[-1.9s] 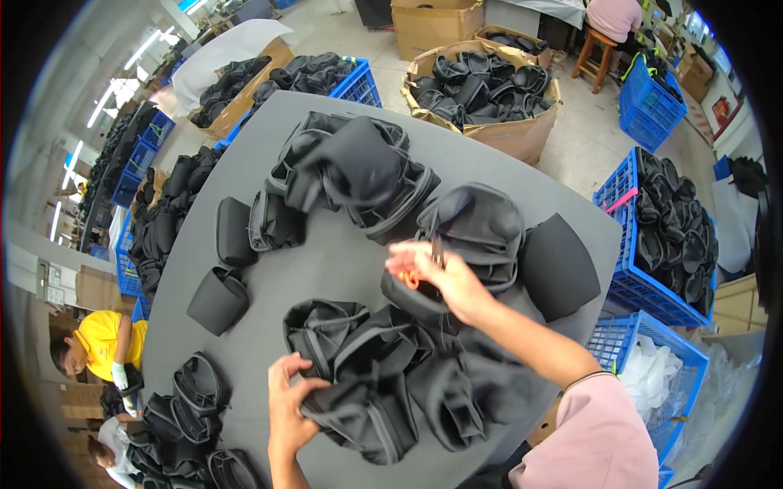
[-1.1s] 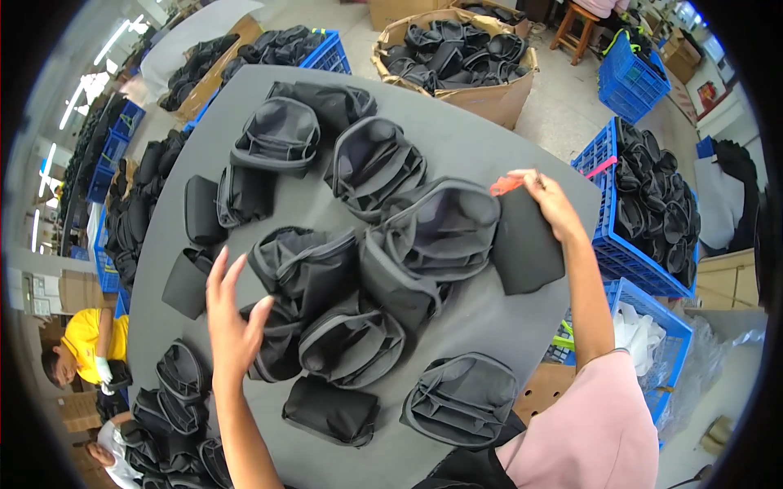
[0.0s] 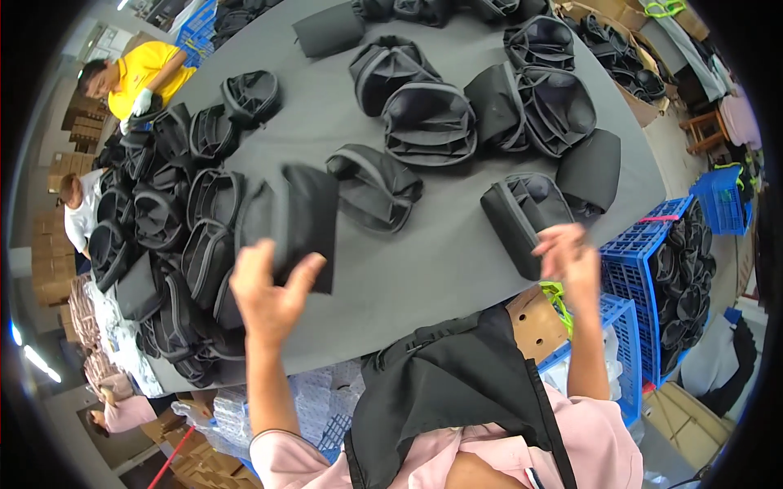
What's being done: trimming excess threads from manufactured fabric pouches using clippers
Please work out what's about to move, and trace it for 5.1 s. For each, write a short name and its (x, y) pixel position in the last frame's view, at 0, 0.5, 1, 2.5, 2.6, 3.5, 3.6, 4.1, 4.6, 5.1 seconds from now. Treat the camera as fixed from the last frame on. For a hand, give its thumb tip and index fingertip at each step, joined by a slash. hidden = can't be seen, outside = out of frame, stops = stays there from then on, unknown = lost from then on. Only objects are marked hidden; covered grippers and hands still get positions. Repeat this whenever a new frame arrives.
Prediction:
thread clippers with orange loop: (568, 251) (551, 242) (391, 339) (370, 301) (374, 311) (359, 312) (358, 312) (370, 308) (369, 326) (367, 298)
black zippered fabric pouch: (289, 227) (328, 272) (314, 263) (311, 311) (313, 307) (315, 309) (316, 309) (315, 304) (321, 301) (317, 293)
black zippered fabric pouch: (529, 222) (517, 191) (509, 189) stops
left hand: (322, 257)/(287, 244) (358, 312)/(345, 305) (332, 297)/(314, 279) (347, 319)/(335, 314) (347, 316)/(336, 311) (349, 322)/(342, 316) (349, 321)/(342, 316) (335, 310)/(337, 319) (341, 302)/(339, 315) (348, 329)/(331, 301)
right hand: (570, 234)/(555, 235) (551, 234)/(558, 216) (375, 335)/(370, 331) (353, 312)/(357, 310) (357, 314)/(363, 300) (366, 316)/(360, 305) (366, 316)/(360, 305) (366, 313)/(363, 303) (369, 330)/(365, 320) (360, 307)/(352, 293)

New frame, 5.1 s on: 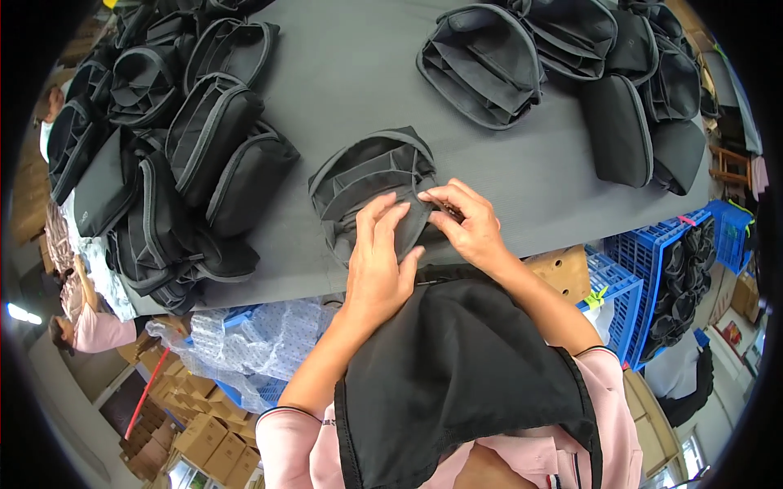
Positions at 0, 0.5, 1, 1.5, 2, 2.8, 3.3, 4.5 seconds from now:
thread clippers with orange loop: (445, 208) (451, 247) (491, 234) (475, 260) (499, 249) (478, 250) (477, 249) (456, 186)
black zippered fabric pouch: (371, 191) (406, 226) (406, 213) (410, 214) (410, 225) (414, 227) (416, 227) (381, 187)
left hand: (418, 248)/(402, 205) (427, 268)/(420, 262) (446, 273)/(440, 251) (452, 275)/(447, 255) (432, 254)/(444, 245) (435, 258)/(443, 240) (438, 258)/(444, 244) (429, 190)/(424, 189)
right hand: (431, 218)/(425, 198) (444, 253)/(448, 245) (478, 243)/(486, 220) (481, 269)/(479, 252) (488, 260)/(487, 237) (478, 260)/(484, 239) (483, 256)/(485, 237) (437, 190)/(441, 170)

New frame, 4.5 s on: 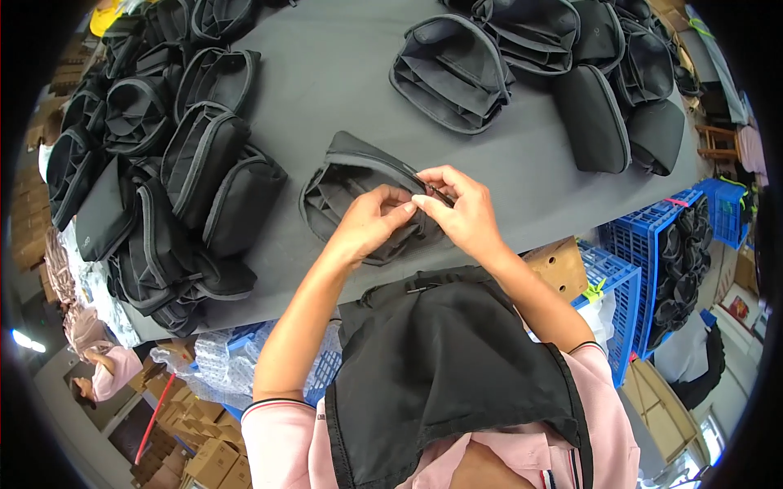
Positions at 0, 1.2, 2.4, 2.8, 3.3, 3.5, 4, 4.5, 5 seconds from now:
thread clippers with orange loop: (438, 191) (452, 227) (448, 218) (447, 217) (454, 209) (454, 210) (442, 223) (468, 203) (478, 196)
black zippered fabric pouch: (367, 198) (369, 233) (371, 231) (370, 230) (370, 230) (369, 231) (363, 229) (391, 223) (393, 224)
left hand: (412, 196)/(409, 197) (419, 200)/(416, 208) (423, 199)/(419, 207) (422, 200)/(419, 207) (420, 202)/(419, 209) (412, 206)/(415, 211) (415, 247)/(398, 228) (431, 209)/(419, 207) (430, 208)/(420, 207)
right hand: (420, 196)/(423, 177) (458, 236)/(457, 211) (461, 222)/(451, 209) (467, 218)/(451, 211) (427, 218)/(449, 201) (443, 213)/(447, 199) (425, 224)/(437, 220) (449, 211)/(453, 208) (454, 211)/(453, 203)

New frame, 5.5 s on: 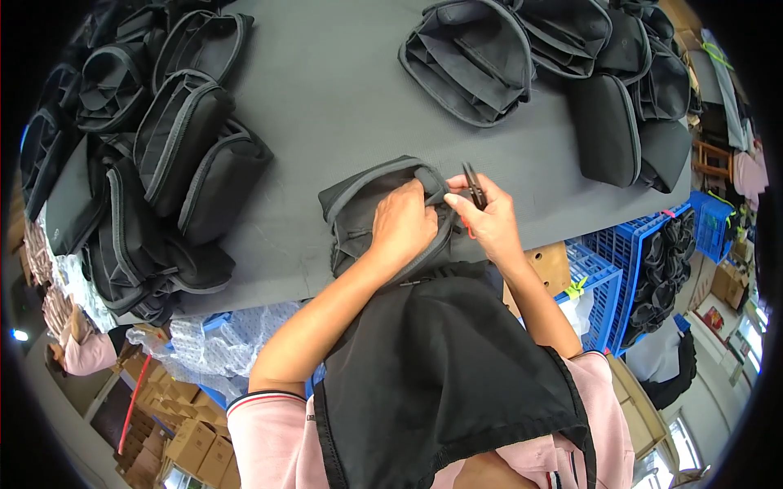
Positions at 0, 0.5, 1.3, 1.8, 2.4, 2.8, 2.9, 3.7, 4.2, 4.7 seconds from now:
thread clippers with orange loop: (473, 188) (437, 189) (469, 226) (454, 240) (482, 239) (469, 251) (467, 250) (469, 251) (492, 267) (492, 234)
black zippered fabric pouch: (387, 218) (378, 219) (396, 241) (394, 254) (406, 240) (409, 243) (408, 243) (409, 241) (420, 250) (191, 77)
left hand: (428, 208)/(417, 201) (433, 204)/(414, 198) (441, 247)/(436, 232) (438, 274)/(410, 256) (441, 228)/(426, 229) (439, 217)/(431, 211) (437, 217)/(420, 219) (430, 209)/(414, 215) (448, 223)/(419, 230) (160, 98)/(160, 78)
right hand: (451, 199)/(453, 191) (433, 189)/(443, 184) (466, 234)/(472, 213) (470, 243)/(463, 226) (481, 248)/(484, 231) (468, 258)/(472, 239) (466, 257)/(470, 239) (463, 257)/(467, 240) (482, 265)/(485, 252) (469, 233)/(478, 218)

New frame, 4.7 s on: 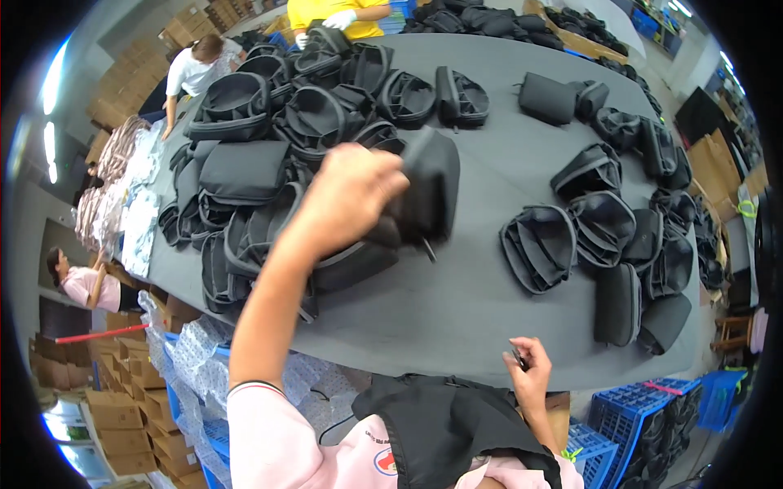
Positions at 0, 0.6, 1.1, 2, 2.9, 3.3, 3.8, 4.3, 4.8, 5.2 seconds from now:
thread clippers with orange loop: (520, 359) (554, 322) (579, 274) (533, 316) (519, 321) (526, 332) (512, 322) (517, 333) (512, 328) (514, 327)
black zippered fabric pouch: (422, 189) (496, 181) (438, 109) (458, 146) stops
black zippered fabric pouch: (538, 247) (538, 247) (538, 247) (481, 282) (461, 287) (460, 286) (452, 297) stops
left hand: (397, 185)/(397, 172) (504, 228)/(513, 174) (451, 159)/(456, 133) (478, 331)/(493, 304) (496, 330)/(482, 310) (497, 320)/(484, 309) (493, 333)/(483, 318) (488, 325)/(481, 317) (488, 328)/(472, 325) (487, 330)/(472, 324)
right hand: (505, 356)/(514, 346) (547, 313)/(537, 307) (560, 268)/(581, 257) (519, 311)/(518, 312) (500, 321)/(501, 318) (514, 328)/(522, 321) (497, 324)/(496, 328) (510, 333)/(518, 324) (514, 335)/(518, 324) (518, 336)/(522, 325)

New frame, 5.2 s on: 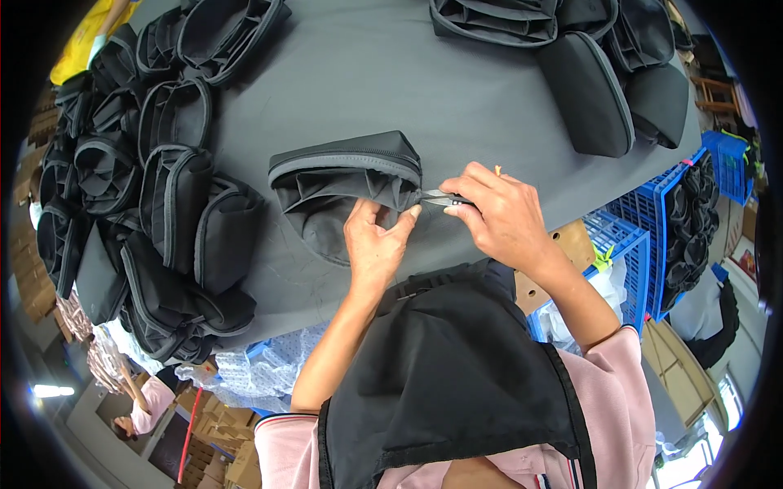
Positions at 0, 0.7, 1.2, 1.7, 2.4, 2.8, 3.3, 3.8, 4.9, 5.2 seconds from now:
thread clippers with orange loop: (443, 198) (437, 196) (442, 194) (435, 193) (432, 197) (433, 196) (464, 223) (457, 231) (431, 207) (447, 206)
black zippered fabric pouch: (345, 194) (345, 194) (345, 194) (344, 193) (345, 192) (344, 192) (362, 185) (365, 187) (360, 203) (363, 212)
left hand: (414, 212)/(393, 213) (413, 213)/(390, 218) (414, 213)/(394, 214) (411, 213)/(392, 217) (409, 206)/(392, 210) (411, 204)/(395, 204) (421, 195)/(411, 195) (423, 198)/(413, 197) (399, 242)/(401, 229) (416, 255)/(418, 237)
right hand: (456, 207)/(454, 190) (449, 204)/(444, 186) (454, 202)/(451, 187) (450, 200)/(442, 187) (448, 206)/(442, 186) (450, 205)/(445, 189) (461, 231)/(463, 211) (455, 237)/(454, 220) (428, 226)/(428, 216) (436, 220)/(435, 205)

